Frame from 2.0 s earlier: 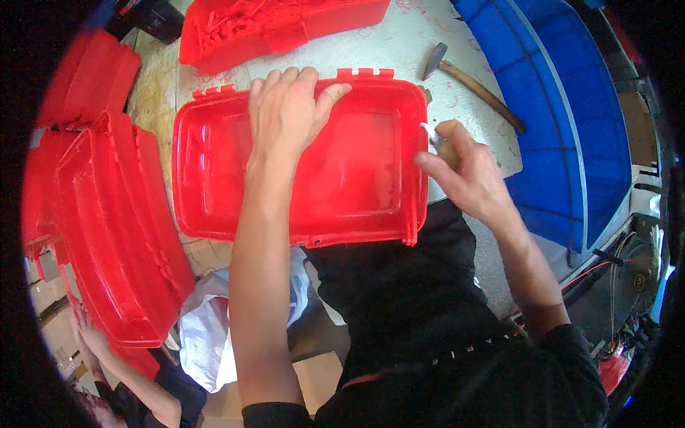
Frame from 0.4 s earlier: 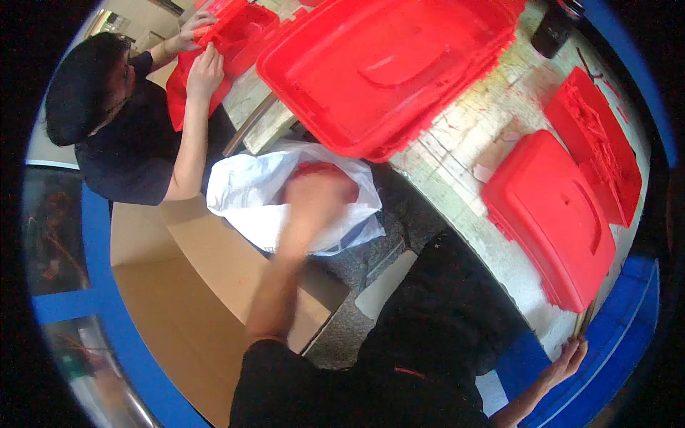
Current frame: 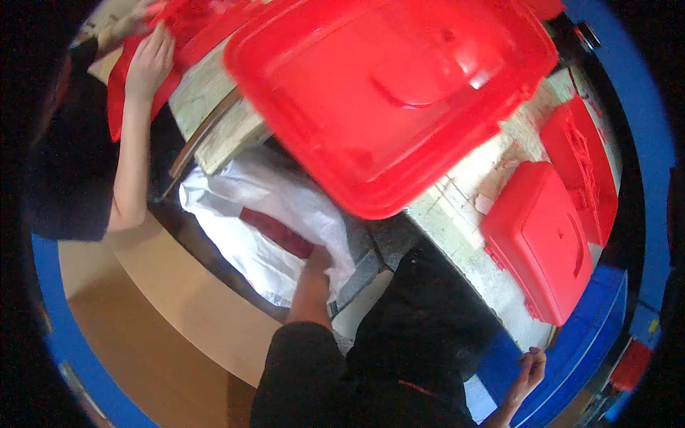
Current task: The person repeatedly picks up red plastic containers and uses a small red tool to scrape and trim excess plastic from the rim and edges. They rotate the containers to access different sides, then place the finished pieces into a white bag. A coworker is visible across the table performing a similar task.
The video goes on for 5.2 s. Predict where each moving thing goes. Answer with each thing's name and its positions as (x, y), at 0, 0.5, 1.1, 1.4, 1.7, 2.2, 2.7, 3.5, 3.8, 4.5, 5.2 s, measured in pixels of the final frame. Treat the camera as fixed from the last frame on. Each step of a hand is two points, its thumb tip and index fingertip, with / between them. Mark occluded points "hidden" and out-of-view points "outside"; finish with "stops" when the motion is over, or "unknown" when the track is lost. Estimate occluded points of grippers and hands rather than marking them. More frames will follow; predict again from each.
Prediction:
red plastic toolbox lid: (538, 241) (538, 241) (538, 241) (517, 256) (511, 272) (492, 278) (486, 279) (497, 285) (493, 282) (486, 332) (553, 317)
yellow-handled trimming knife: hidden hidden hidden (553, 325) (553, 325) (553, 325) (553, 325) (553, 325) (553, 325) (549, 336) (543, 353)
red plastic carry handle: hidden (272, 218) (545, 349) (547, 378) (566, 259) (541, 273) (510, 295) (531, 284) (521, 288) (491, 333) (536, 308)
left hand: (323, 221)/(320, 225) (274, 238)/(271, 236) (585, 207)/(588, 187) (561, 214)/(548, 199) (543, 212)/(533, 186) (527, 212)/(523, 192) (529, 214)/(526, 198) (531, 231)/(540, 206) (527, 236)/(540, 213) (514, 302)/(515, 289) (552, 295)/(537, 272)
right hand: (530, 353)/(530, 350) (484, 317)/(494, 302) (540, 360)/(539, 349) (547, 385)/(547, 373) (569, 283)/(563, 279) (549, 284)/(537, 284) (512, 308)/(515, 301) (534, 287)/(537, 277) (517, 300)/(524, 285) (557, 314)/(570, 307) (542, 361)/(536, 360)

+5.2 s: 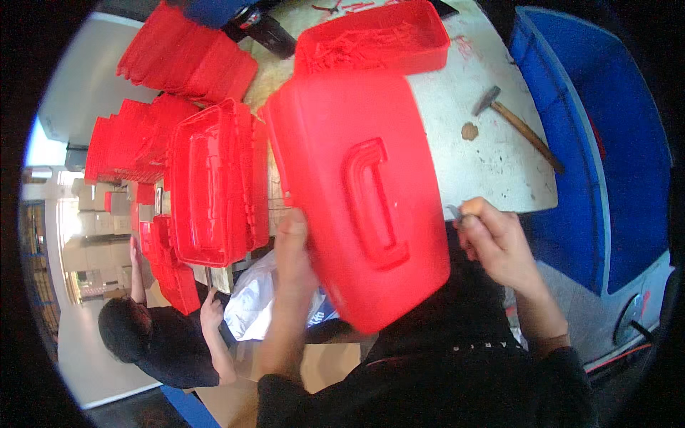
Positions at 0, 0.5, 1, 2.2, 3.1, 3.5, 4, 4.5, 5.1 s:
red plastic toolbox lid: (359, 198) (378, 215) (381, 211) (212, 182) (198, 191) stops
red plastic toolbox lid: hidden hidden hidden (573, 140) (601, 64) (351, 198) (362, 195) (360, 237) (397, 189)
yellow-handled trimming knife: (456, 213) (439, 215) (451, 244) (487, 141) stops
red plastic carry handle: (362, 203) (416, 225) (423, 222) hidden hidden hidden hidden hidden hidden
left hand: (289, 212)/(308, 199) (354, 247)/(365, 228) (362, 251)/(371, 229) (205, 186)/(186, 185) (373, 168)/(340, 110) (269, 180)/(271, 178) (338, 140)/(339, 152) (324, 242)/(314, 227) (451, 235)/(443, 225)
right hand: (468, 220)/(463, 225) (441, 219)/(452, 227) (454, 247)/(462, 252) (589, 136)/(587, 127) unknown

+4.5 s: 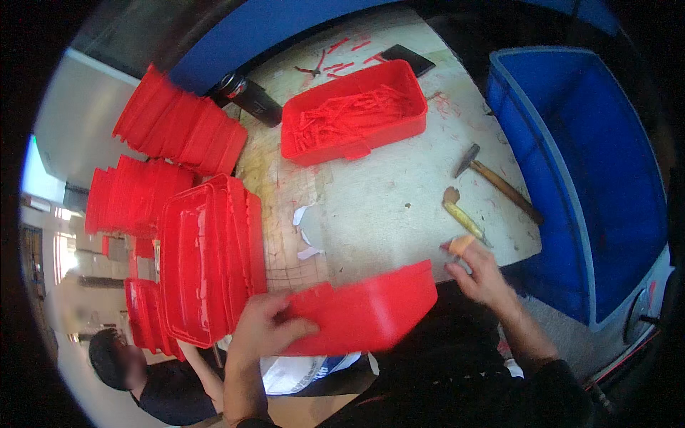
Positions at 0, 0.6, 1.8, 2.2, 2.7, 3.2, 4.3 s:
red plastic toolbox lid: (353, 312) (387, 255) (378, 259) (373, 260) (407, 281) (399, 286) (404, 288)
small red plastic clip: hidden hidden (481, 248) (510, 231) hidden hidden hidden
left hand: (321, 322)/(311, 307) (439, 295)/(431, 287) (434, 232)/(448, 206) (402, 189)/(397, 176) (364, 218)/(358, 206) (377, 225)/(364, 214) (366, 216)/(359, 211)
right hand: (447, 271)/(446, 251) (361, 115)/(357, 111) (482, 254)/(480, 245) (516, 240)/(498, 244) (398, 222)/(406, 217) (381, 215)/(395, 212) (386, 212)/(392, 212)

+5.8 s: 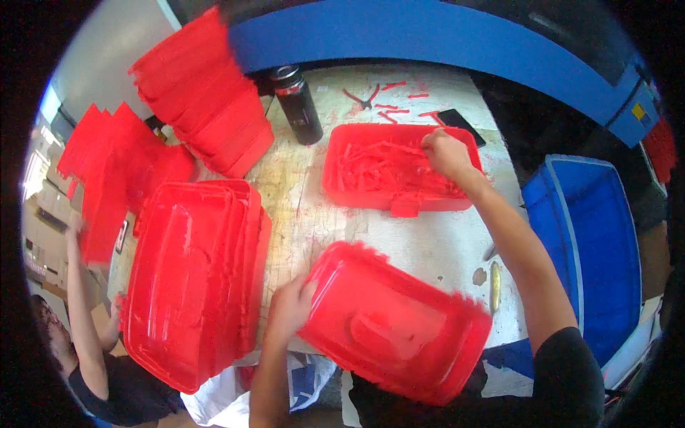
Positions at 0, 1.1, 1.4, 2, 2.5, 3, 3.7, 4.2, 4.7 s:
red plastic toolbox lid: (394, 323) (393, 287) (371, 336) (383, 356) (386, 357) (386, 357) (388, 354) (390, 352) (391, 360)
small red plastic clip: hidden (521, 322) (469, 285) hidden hidden hidden hidden hidden hidden
left hand: (316, 288)/(313, 278) (450, 253)/(452, 243) (365, 260)/(361, 247) (379, 288)/(367, 275) (377, 283)/(363, 275) stops
right hand: (429, 150)/(426, 146) (528, 318)/(513, 317) (471, 298)/(470, 296) (392, 279)/(401, 276) (400, 278)/(405, 275) (396, 280)/(401, 280) (394, 281)/(399, 281) (398, 275)/(403, 275) (390, 276)/(394, 278)

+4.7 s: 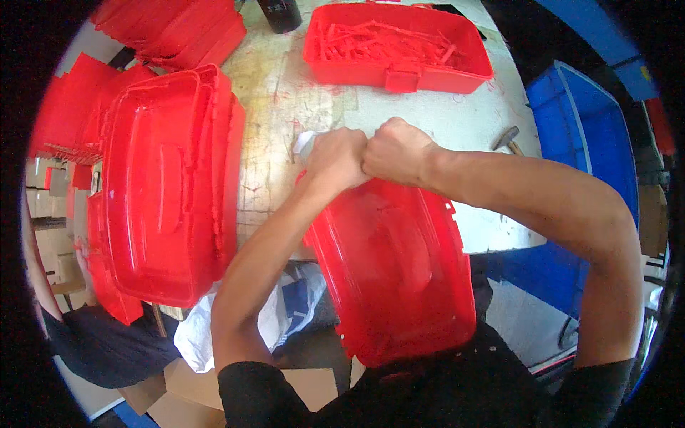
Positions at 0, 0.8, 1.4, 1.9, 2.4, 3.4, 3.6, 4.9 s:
red plastic toolbox lid: (394, 262) (390, 257) (389, 253) (390, 261) (388, 257) (383, 252) (386, 253) (390, 253)
right hand: (388, 159)/(393, 162) (393, 156)/(399, 158) (403, 158)/(408, 155) (386, 163)/(391, 165) (394, 156)/(401, 158) (395, 158)/(401, 157) (395, 152)/(400, 151) (388, 157)/(396, 156)

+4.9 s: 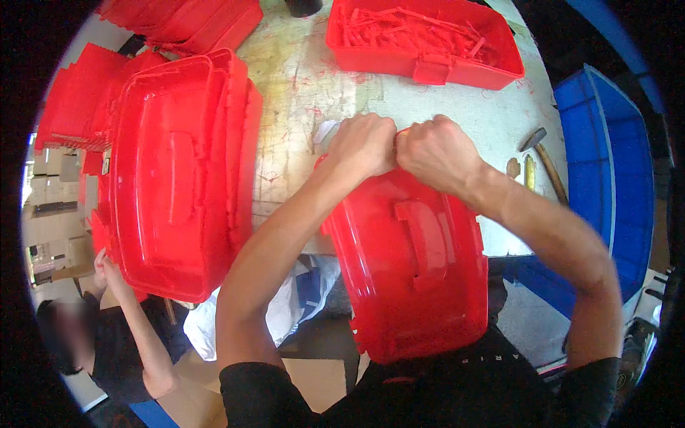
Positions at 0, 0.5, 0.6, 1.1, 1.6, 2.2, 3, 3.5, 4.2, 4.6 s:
red plastic toolbox lid: (409, 251) (404, 250) (406, 246) (381, 249) (395, 174) (420, 212) (425, 214) (421, 216) (405, 221) (403, 221)
yellow-handled trimming knife: (530, 173) (530, 173) (530, 173) (530, 173) (513, 177) (519, 205) (507, 208) (499, 283) (524, 183) (523, 185)
left hand: (386, 152)/(378, 145) (385, 148)/(377, 142) (389, 149)/(377, 140) (348, 152)/(354, 142) (292, 189)/(270, 166) (453, 157)/(434, 148) (457, 155)/(435, 147) (457, 157)/(437, 149) (464, 151)/(446, 145) (464, 149)/(446, 139)
right hand: (413, 152)/(421, 152) (417, 144)/(422, 142) (416, 145)/(422, 142) (376, 223)/(371, 209) (529, 180)/(528, 173) (519, 212)/(509, 219) (510, 211)/(499, 229) (502, 290)/(498, 299) (531, 187)/(532, 190) (531, 192)/(533, 197)

